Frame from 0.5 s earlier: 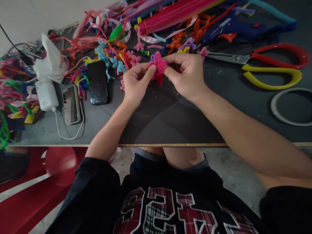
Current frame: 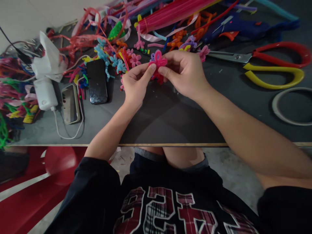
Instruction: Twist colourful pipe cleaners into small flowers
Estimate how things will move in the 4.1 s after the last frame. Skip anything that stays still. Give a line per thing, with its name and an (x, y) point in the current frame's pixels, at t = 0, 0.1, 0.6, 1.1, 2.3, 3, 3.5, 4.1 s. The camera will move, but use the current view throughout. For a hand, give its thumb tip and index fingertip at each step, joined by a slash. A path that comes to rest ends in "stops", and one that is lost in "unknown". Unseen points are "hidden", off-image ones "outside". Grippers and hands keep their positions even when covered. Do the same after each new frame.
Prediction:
left hand: (155, 62)/(154, 65) (154, 61)/(154, 65) (154, 62)/(154, 68) (159, 66)/(156, 68) (157, 69)/(157, 65) (155, 66)/(156, 58) (154, 68)/(157, 62) (155, 67)/(157, 65)
right hand: (147, 71)/(154, 68) (148, 70)/(153, 66) (147, 74)/(160, 79) (155, 71)/(163, 77) (154, 75)/(155, 72) (151, 77)/(156, 82) (155, 75)/(158, 80) unknown

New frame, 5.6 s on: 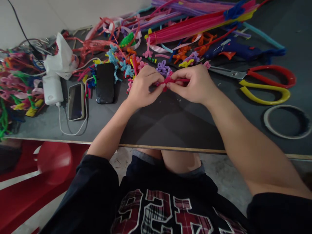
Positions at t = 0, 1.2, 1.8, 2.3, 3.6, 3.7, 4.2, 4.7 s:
hot pink pipe cleaner flower: (166, 83) (164, 80) (164, 80) (165, 80) (166, 74) (167, 74) (166, 74) (168, 77)
left hand: (165, 85)/(161, 87) (161, 76)/(160, 84) (165, 71)/(165, 77) (163, 75)/(166, 77) (165, 76)/(165, 72) (165, 78)/(166, 75) (163, 77)/(164, 76) (165, 81)/(166, 80)
right hand: (163, 87)/(167, 88) (163, 84)/(167, 87) (159, 81)/(166, 86) (158, 82)/(164, 86) (168, 75)/(169, 80) (167, 76)/(170, 81) (169, 72)/(170, 78) (168, 74)/(171, 78)

